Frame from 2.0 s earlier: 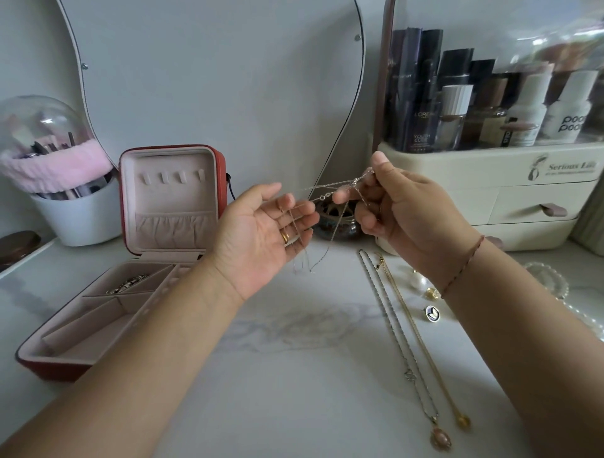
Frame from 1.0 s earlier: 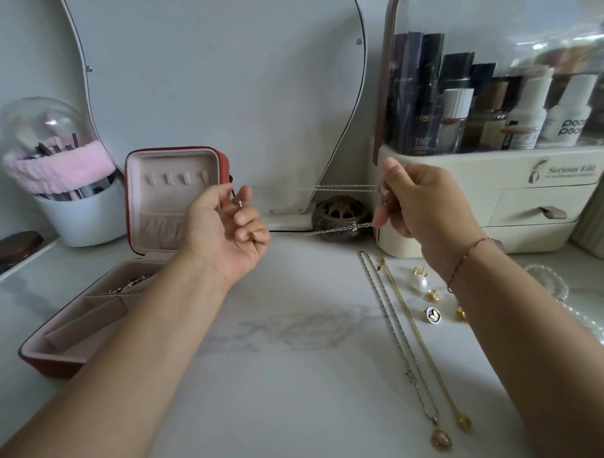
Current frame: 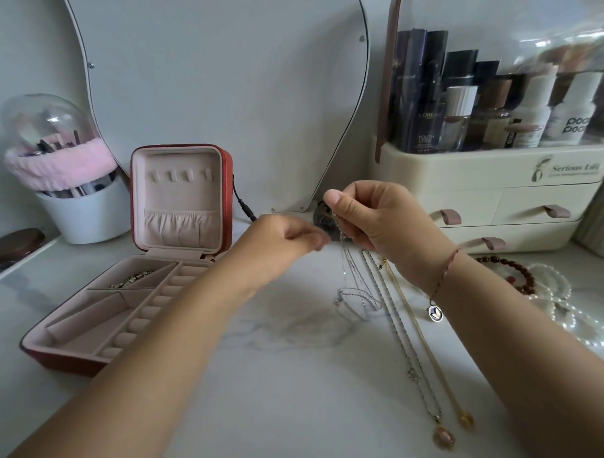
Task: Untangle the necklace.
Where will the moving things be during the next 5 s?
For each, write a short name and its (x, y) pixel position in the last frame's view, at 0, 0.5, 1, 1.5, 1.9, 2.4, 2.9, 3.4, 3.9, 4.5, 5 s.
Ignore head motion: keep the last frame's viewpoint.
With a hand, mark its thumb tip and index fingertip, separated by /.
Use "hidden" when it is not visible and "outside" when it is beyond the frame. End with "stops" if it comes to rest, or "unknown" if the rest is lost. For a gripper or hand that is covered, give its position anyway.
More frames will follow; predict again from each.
thin tangled silver pendant necklace: (351, 269) (344, 256) (334, 242) (319, 246) (338, 241) (335, 232) (332, 227) (328, 237) (341, 238) (338, 248) (337, 245)
left hand: (321, 234)/(331, 238) (338, 228)/(341, 230) (311, 205)/(322, 210) (337, 222)/(341, 221) (325, 208)/(332, 206) (304, 199)/(309, 208) (300, 182)/(309, 189) (313, 193)/(316, 204) (317, 197)/(318, 213) (318, 200)/(319, 206) (323, 199)/(316, 223)
right hand: (324, 190)/(347, 220) (322, 195)/(345, 221) (334, 183)/(347, 213) (340, 175)/(352, 204) (335, 179)/(349, 210) (339, 179)/(344, 216) (337, 184)/(347, 214) (348, 178)/(354, 206) (331, 196)/(336, 211) (333, 204)/(330, 212) (342, 183)/(349, 208)

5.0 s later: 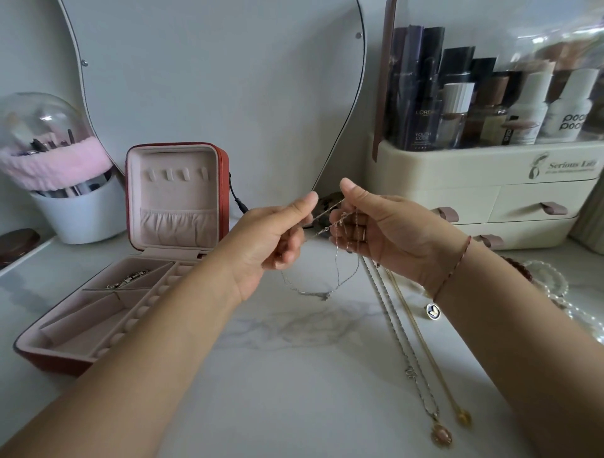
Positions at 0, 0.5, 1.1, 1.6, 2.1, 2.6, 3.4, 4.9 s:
thin tangled silver pendant necklace: (334, 244) (317, 218) (332, 220) (338, 248) (334, 262) (334, 256) (323, 239) (340, 248)
left hand: (320, 197)/(313, 222) (251, 161)/(245, 189) (285, 190)/(273, 214) (324, 257)/(314, 254) (346, 239)/(341, 234) (315, 212)/(313, 218) (255, 190)/(245, 201) (316, 210)/(322, 209)
right hand: (339, 181)/(346, 206) (355, 170)/(366, 198) (378, 147)/(383, 175) (348, 178)/(347, 197) (337, 188)/(346, 206) (330, 193)/(339, 220) (335, 201)/(331, 207) (342, 177)/(346, 198)

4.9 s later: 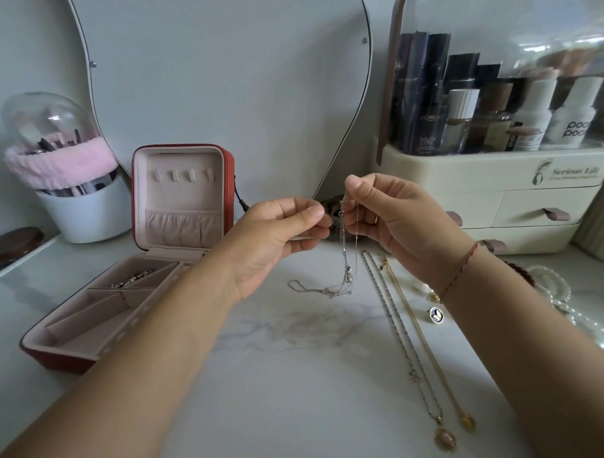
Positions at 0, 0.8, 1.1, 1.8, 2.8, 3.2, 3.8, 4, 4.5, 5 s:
thin tangled silver pendant necklace: (344, 250) (332, 252) (334, 247) (340, 248) (325, 237) (326, 239) (327, 245) (330, 242) (324, 246) (319, 250)
left hand: (322, 212)/(327, 212) (324, 208)/(330, 214) (302, 194)/(313, 210) (339, 219)/(342, 210) (306, 206)/(304, 212) (306, 192)/(323, 199) (300, 197)/(309, 207) (300, 196)/(312, 206) (320, 211)/(325, 211) (318, 202)/(323, 211)
right hand: (348, 181)/(351, 202) (341, 189)/(352, 210) (343, 195)/(347, 206) (335, 194)/(351, 212) (354, 177)/(360, 182) (341, 202)/(352, 202) (326, 204)/(328, 214) (331, 204)/(333, 207) (344, 198)/(336, 196) (328, 208)/(327, 217)

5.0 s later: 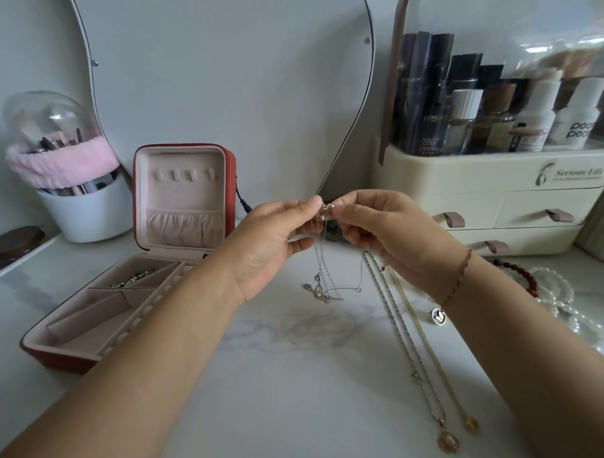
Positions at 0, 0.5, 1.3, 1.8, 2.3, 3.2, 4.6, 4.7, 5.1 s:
thin tangled silver pendant necklace: (321, 250) (325, 248) (331, 245) (331, 246) (326, 248) (333, 252) (331, 248) (328, 248) (340, 248)
left hand: (320, 203)/(325, 211) (320, 200)/(324, 211) (313, 199)/(322, 207) (330, 198)/(332, 206) (318, 204)/(325, 210) (342, 213)/(339, 209) (327, 209)/(328, 207) (326, 210)/(330, 209) (338, 217)/(338, 213)
right hand: (330, 209)/(329, 218) (333, 206)/(343, 213) (330, 207)/(331, 208) (336, 193)/(337, 205) (336, 197)/(333, 206) (334, 190)/(347, 207) (343, 187)/(340, 201) (340, 190)/(339, 204) (342, 181)/(345, 199)

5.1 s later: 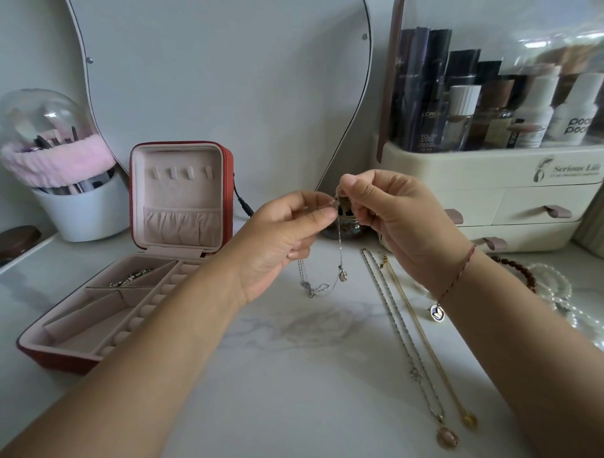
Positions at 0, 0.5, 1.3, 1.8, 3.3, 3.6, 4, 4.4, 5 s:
thin tangled silver pendant necklace: (338, 246) (331, 227) (315, 205) (328, 224) (333, 223) (334, 227) (330, 230) (318, 223) (320, 220)
left hand: (336, 214)/(336, 210) (296, 186)/(298, 196) (224, 148)/(236, 139) (269, 207)/(264, 225) (302, 186)/(307, 192) (276, 182)/(273, 190) (278, 191)/(269, 206) (284, 180)/(263, 199) (253, 173)/(232, 189)
right hand: (340, 177)/(343, 196) (380, 163)/(373, 181) (379, 187)/(373, 201) (351, 173)/(347, 187) (363, 165)/(363, 183) (375, 161)/(371, 180) (363, 165)/(364, 185) (367, 166)/(370, 185) (393, 189)/(404, 201)

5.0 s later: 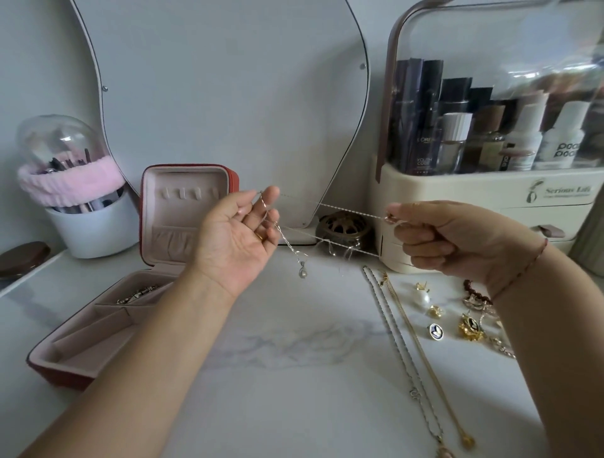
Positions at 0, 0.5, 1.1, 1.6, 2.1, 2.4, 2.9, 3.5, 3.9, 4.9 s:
thin tangled silver pendant necklace: (321, 240) (332, 245) (333, 227) (336, 230) (337, 270) (353, 277) (388, 276) (342, 225) (308, 270) (319, 284)
left hand: (257, 194)/(237, 211) (268, 225)/(256, 217) (264, 200)/(261, 204) (284, 242)/(285, 208) (301, 262)/(295, 262) (295, 283)/(279, 290) (291, 290)/(278, 298) (343, 276)/(347, 276) (316, 240)/(326, 229) (322, 244)/(321, 240)
right hand: (390, 211)/(401, 223) (416, 169)/(415, 185) (433, 162)/(428, 176) (427, 155)/(409, 151) (456, 136)/(449, 152) (519, 108)/(513, 128) (497, 100)/(488, 117) (392, 24)/(395, 49) (346, 211)/(343, 230) (326, 243)/(325, 241)

